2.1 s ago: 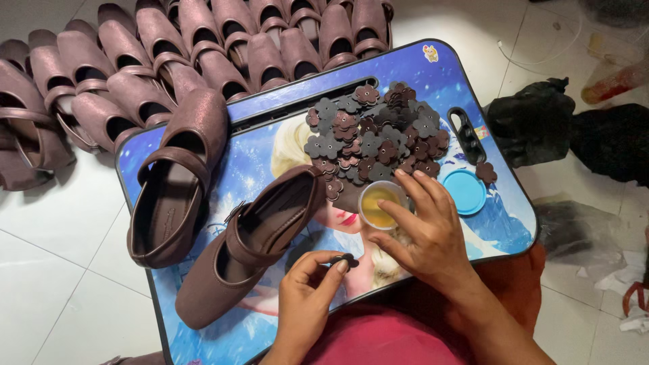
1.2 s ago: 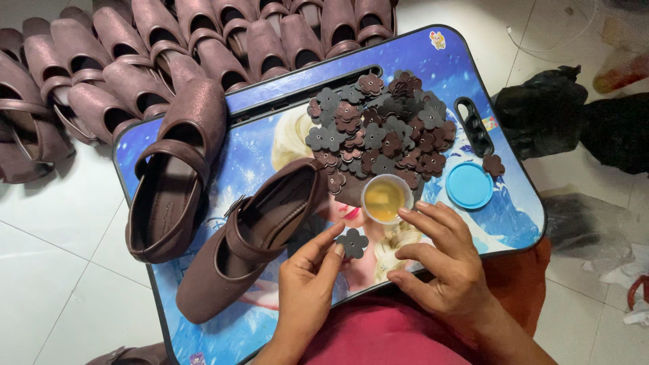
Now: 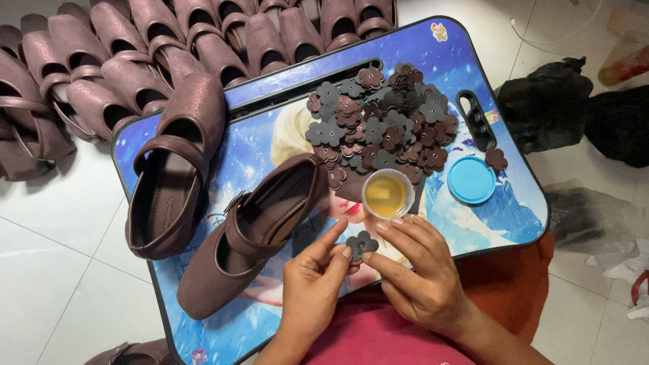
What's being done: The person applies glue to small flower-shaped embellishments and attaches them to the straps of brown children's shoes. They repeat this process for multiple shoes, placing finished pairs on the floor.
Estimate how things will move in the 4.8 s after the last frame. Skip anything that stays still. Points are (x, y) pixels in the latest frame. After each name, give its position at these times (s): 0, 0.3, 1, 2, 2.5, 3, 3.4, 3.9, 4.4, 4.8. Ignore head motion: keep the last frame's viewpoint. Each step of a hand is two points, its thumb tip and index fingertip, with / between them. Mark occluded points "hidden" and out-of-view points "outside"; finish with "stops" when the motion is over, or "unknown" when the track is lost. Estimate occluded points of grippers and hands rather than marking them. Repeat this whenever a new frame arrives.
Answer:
brown strap shoe: (253, 234) (253, 234) (253, 234) (253, 234) (253, 227) (263, 243) (234, 245) (224, 250) stops
brown flower embellishment: (361, 245) (360, 247) (361, 250) (371, 265) (356, 245) (302, 272) (265, 269) (246, 261) (244, 257) (245, 254)
left hand: (347, 251)/(345, 222) (347, 252)/(344, 223) (347, 253)/(346, 226) (356, 262)/(363, 233) (276, 261)/(239, 259) (269, 266)/(247, 274) (240, 273)/(227, 271) (246, 291)/(236, 258) (238, 266)/(237, 252) (239, 259)/(235, 255)
right hand: (384, 271)/(368, 254) (383, 266)/(369, 249) (385, 270)/(369, 255) (388, 262)/(390, 233) (377, 247)/(378, 217) (324, 270)/(314, 234) (288, 262)/(270, 220) (268, 255)/(249, 216) stops

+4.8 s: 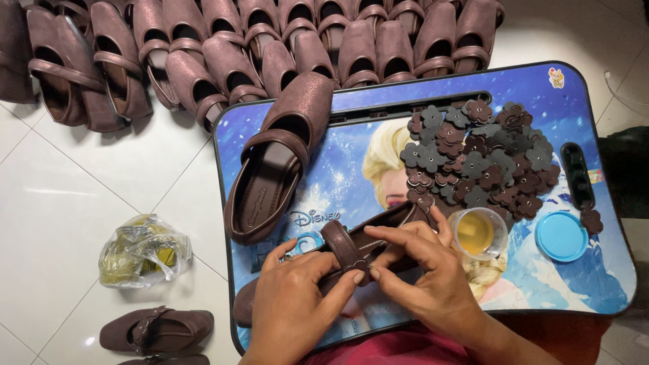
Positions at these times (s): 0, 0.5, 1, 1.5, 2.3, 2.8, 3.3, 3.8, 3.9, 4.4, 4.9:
brown strap shoe: (340, 255) (346, 278) (351, 259) (355, 256) (351, 251) (347, 259) stops
brown flower embellishment: (360, 270) (370, 301) hidden hidden hidden hidden hidden hidden hidden hidden hidden
brown flower embellishment: hidden hidden hidden hidden (582, 208) (546, 297) (465, 294) (462, 285) (462, 283) (466, 282) (467, 286)
left hand: (359, 274)/(347, 267) (369, 306)/(350, 307) (377, 285)/(363, 283) (392, 275)/(380, 267) (363, 292)/(329, 263) (474, 321)/(471, 312) (462, 298)/(468, 273) (452, 290)/(455, 263) (452, 288)/(455, 258) (456, 291)/(456, 257) (452, 293)/(453, 257)
right hand: (377, 274)/(370, 232) (389, 314)/(386, 243) (399, 292)/(408, 240) (516, 270)/(579, 230) (565, 216)/(647, 168) (540, 310)/(619, 289) (499, 273)/(519, 237) (503, 287)/(528, 254) (502, 289)/(526, 257) (551, 328)/(542, 306) (503, 318)/(498, 299)

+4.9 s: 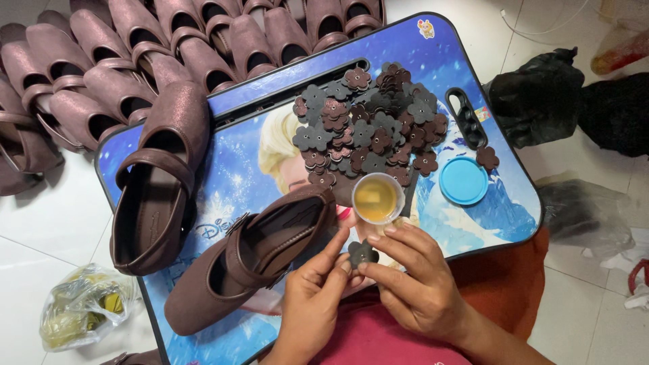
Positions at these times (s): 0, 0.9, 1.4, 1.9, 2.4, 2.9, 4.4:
brown strap shoe: (251, 259) (251, 259) (251, 259) (245, 260) (235, 259) (235, 255) (244, 258)
brown flower embellishment: hidden hidden hidden (288, 282) (259, 270) (259, 265) hidden
brown flower embellishment: (362, 254) (365, 265) (358, 285) (315, 259) (248, 262) (246, 249) (268, 276)
left hand: (346, 266)/(346, 230) (346, 271)/(348, 239) (333, 287)/(345, 255) (225, 315)/(199, 286) (184, 268)/(190, 225) (208, 264)/(186, 216) (243, 288)/(217, 243)
right hand: (383, 277)/(367, 262) (387, 283)/(371, 264) (369, 285)/(372, 266) (297, 288)/(281, 232) (239, 269)/(209, 208) (222, 255)/(196, 195) (243, 290)/(223, 223)

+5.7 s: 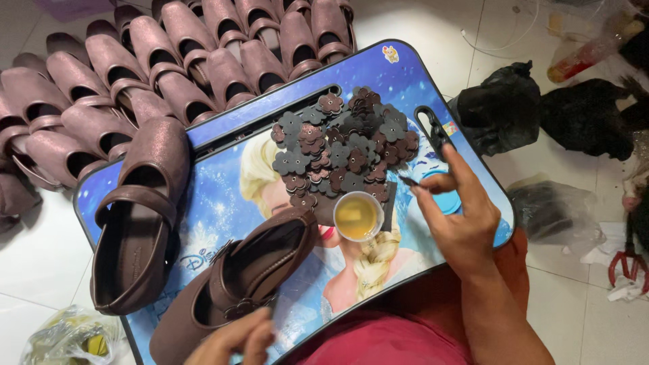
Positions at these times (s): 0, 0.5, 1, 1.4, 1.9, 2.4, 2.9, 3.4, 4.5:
brown flower embellishment: (240, 309) (240, 309) (240, 309) (240, 309) (240, 309) (240, 309) (240, 309) (240, 309) (252, 294)
brown flower embellishment: (409, 181) (341, 275) (336, 276) (337, 275) (339, 277) (343, 288) (346, 288) (346, 291) (226, 288)
left hand: (267, 319)/(258, 310) (334, 281)/(341, 269) (327, 284)/(331, 264) (328, 282)/(332, 263) (326, 287)/(328, 261) (323, 296)/(323, 263) (325, 295)/(322, 261) (325, 295)/(325, 261) (176, 291)/(183, 257)
right hand: (414, 192)/(446, 149) (359, 267)/(364, 223) (346, 257)/(357, 220) (356, 276)/(366, 241) (388, 295)/(385, 268) (364, 307)/(341, 295) (364, 311)/(340, 299) (369, 309)/(347, 298) (225, 286)/(195, 221)

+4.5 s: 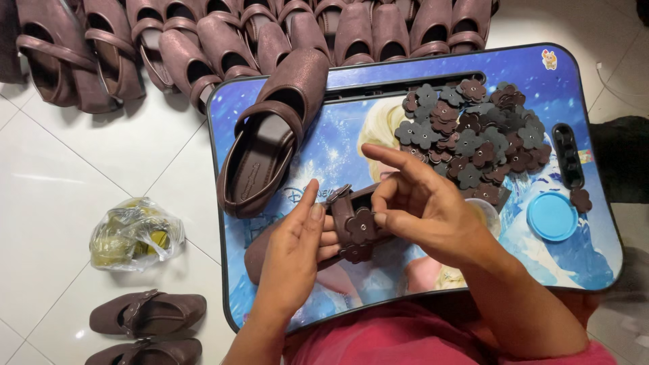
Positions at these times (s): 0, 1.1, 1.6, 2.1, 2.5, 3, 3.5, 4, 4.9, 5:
brown strap shoe: (340, 231) (338, 249) (341, 249) (347, 247) (347, 247) (349, 245) (349, 247) (349, 230) stops
brown flower embellishment: (358, 252) (378, 282) (380, 283) (382, 285) (382, 283) (382, 285) (381, 287) (362, 261) hidden hidden
brown flower embellishment: (354, 243) (374, 264) (375, 259) (379, 264) (376, 263) (375, 264) (374, 265) (358, 243) (350, 238) (352, 236)
brown flower embellishment: (362, 226) (361, 228) (364, 232) (366, 231) (366, 230) (368, 231) (367, 234) (357, 215) (341, 209) (343, 205)
left hand: (319, 212)/(315, 185) (356, 257)/(314, 207) (372, 273)/(310, 212) (371, 270)/(315, 211) (371, 268)/(316, 211) (376, 267)/(321, 212) (376, 268)/(326, 211) (352, 210)/(330, 175) (347, 241)/(317, 196) (347, 240)/(325, 198)
right hand: (382, 222)/(367, 152) (390, 255)/(347, 185) (388, 264)/(347, 191) (405, 275)/(392, 188) (402, 267)/(395, 195) (394, 282)/(397, 200) (418, 257)/(437, 193) (421, 244)/(445, 181) (358, 251)/(382, 179) (362, 253)/(389, 172)

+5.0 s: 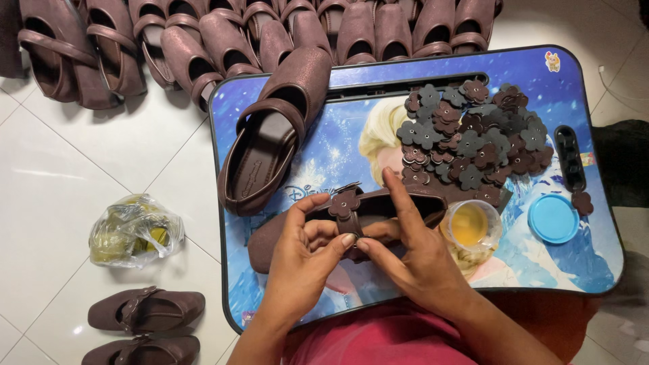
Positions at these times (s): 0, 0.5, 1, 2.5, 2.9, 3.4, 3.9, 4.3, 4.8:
brown strap shoe: (347, 225) (346, 226) (347, 268) (377, 204) (378, 204) (375, 209) (373, 212) (325, 213) (107, 270)
brown flower embellishment: hidden hidden hidden hidden hidden (350, 214) (349, 211) (294, 249) hidden
brown flower embellishment: (352, 235) (354, 233) hidden hidden hidden (364, 202) (361, 204) (336, 244) hidden
brown flower embellishment: (344, 204) (340, 211) hidden hidden hidden (404, 204) (401, 206) (372, 236) hidden
left hand: (348, 239)/(326, 197) (354, 256)/(320, 186) (394, 277)/(363, 155) (369, 213)/(376, 189) (367, 208)/(363, 187) (360, 234)/(316, 185) (365, 241)/(317, 199) (322, 267)/(325, 236) (104, 290)/(124, 280)
right hand: (363, 252)/(391, 171) (363, 262)/(372, 193) (467, 345)/(636, 325) (395, 206)/(415, 181) (393, 204)/(436, 163) (379, 337)/(430, 305) (383, 320)/(381, 313) outside/(372, 341) (380, 279)/(419, 266)

